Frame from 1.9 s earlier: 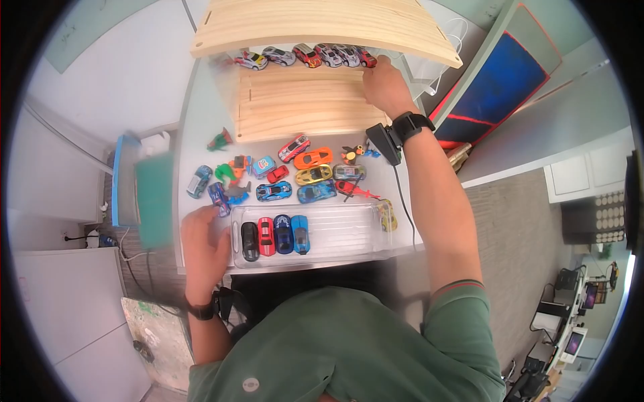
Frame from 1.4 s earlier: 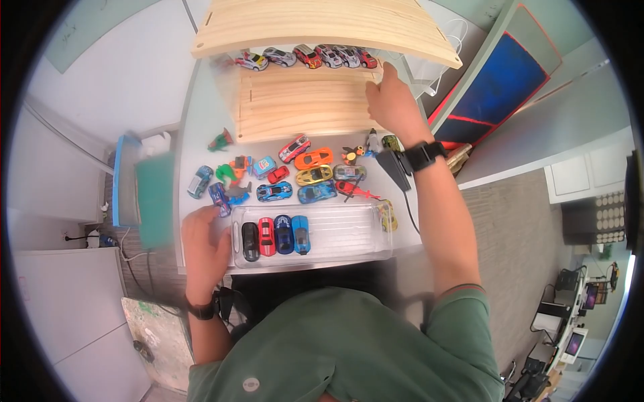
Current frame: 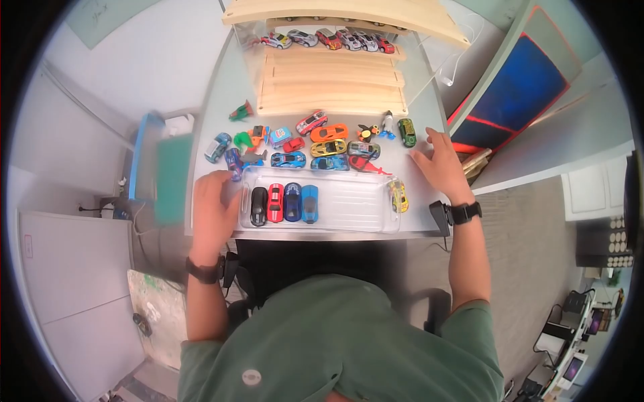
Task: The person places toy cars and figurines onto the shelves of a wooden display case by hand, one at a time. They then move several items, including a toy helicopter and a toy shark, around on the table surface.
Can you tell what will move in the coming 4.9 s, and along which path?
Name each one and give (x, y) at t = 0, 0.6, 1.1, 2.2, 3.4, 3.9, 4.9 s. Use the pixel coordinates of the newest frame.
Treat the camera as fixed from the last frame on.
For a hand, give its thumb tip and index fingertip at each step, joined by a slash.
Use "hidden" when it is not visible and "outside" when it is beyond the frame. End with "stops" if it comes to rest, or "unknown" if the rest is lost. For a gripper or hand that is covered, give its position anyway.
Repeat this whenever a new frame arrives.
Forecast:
right hand: (415, 153)/(426, 132) (413, 144)/(420, 136) (414, 148)/(419, 141) (412, 149)/(418, 138) (413, 148)/(419, 139) (412, 148)/(419, 137) (377, 159)/(379, 143)

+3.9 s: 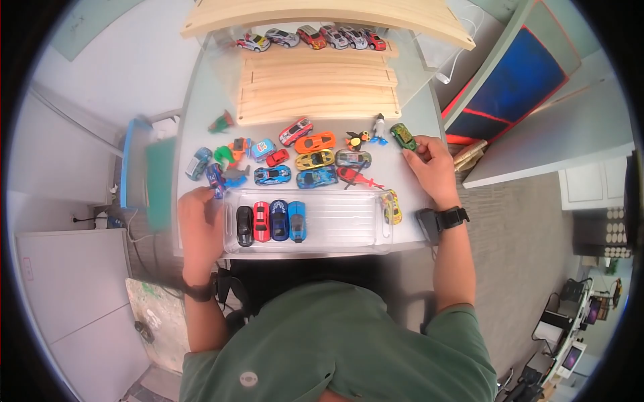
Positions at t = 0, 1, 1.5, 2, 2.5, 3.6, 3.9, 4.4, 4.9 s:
gray patterned toy car: (353, 159) (352, 158) (375, 151) (394, 154) (394, 155) (390, 44) (393, 39) stops
right hand: (406, 154)/(414, 142) (368, 170)/(369, 152) (385, 169)/(395, 152) (400, 166)/(408, 146) (400, 168)/(407, 149) (389, 57)/(404, 61) (389, 48)/(406, 55) (388, 52)/(405, 50) (390, 52)/(406, 49)

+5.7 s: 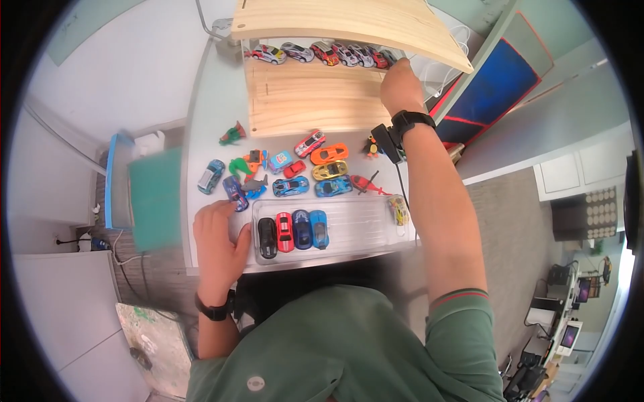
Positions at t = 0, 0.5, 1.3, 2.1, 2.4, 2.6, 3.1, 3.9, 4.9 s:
gray patterned toy car: (389, 57) (389, 58) (390, 57) (390, 59) (390, 59) (390, 59) (394, 65) (394, 65) (396, 70)
left hand: (240, 229)/(234, 204) (243, 229)/(235, 204) (243, 229)/(235, 205) (242, 229)/(235, 204) (243, 228)/(235, 204) (242, 228)/(235, 204) (242, 229)/(234, 204) (326, 180)/(332, 152) (399, 79)/(389, 61)
right hand: (393, 75)/(401, 70) (392, 74)/(400, 68) (393, 71)/(402, 68) (388, 75)/(397, 70) (390, 74)/(399, 71) (390, 73)/(398, 70) (396, 95)/(407, 88) (438, 160)/(433, 156) (428, 164)/(423, 160)

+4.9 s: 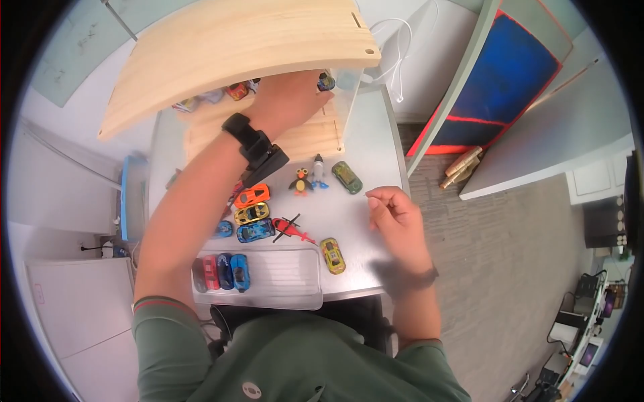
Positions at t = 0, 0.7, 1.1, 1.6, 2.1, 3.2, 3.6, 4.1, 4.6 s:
gray patterned toy car: (325, 81) (323, 81) (259, 183) (165, 201) (158, 195) stops
left hand: (329, 93)/(315, 71) (324, 95)/(314, 73) (254, 202)/(257, 165) (169, 214)/(164, 185) (166, 204)/(156, 180) stops
right hand: (368, 202)/(366, 196) (369, 201)/(367, 196) (373, 196)/(371, 194) (359, 210)/(366, 215) (308, 199)/(314, 171) (301, 82)/(305, 66) (301, 82)/(306, 68) (297, 87)/(306, 66) (339, 215)/(344, 183)

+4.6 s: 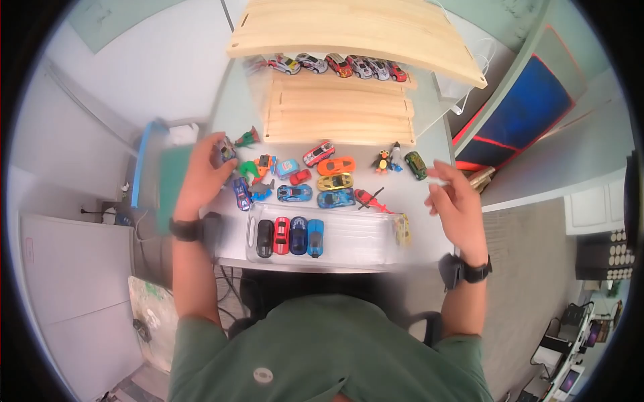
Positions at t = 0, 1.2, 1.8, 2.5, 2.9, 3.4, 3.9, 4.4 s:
bright green toy dinosaur: (248, 169) (248, 169) (248, 169) (248, 169) (248, 169) (250, 168) (249, 167) (346, 135)
left hand: (231, 163)/(222, 134) (232, 162)/(227, 142) (230, 163)/(221, 141) (228, 164)/(220, 143) (226, 166)/(227, 149) (241, 173)/(243, 161) (241, 173)/(243, 164) (341, 146)/(356, 128)
right hand: (433, 186)/(435, 164) (425, 215)/(422, 207) (411, 183)/(410, 174) stops

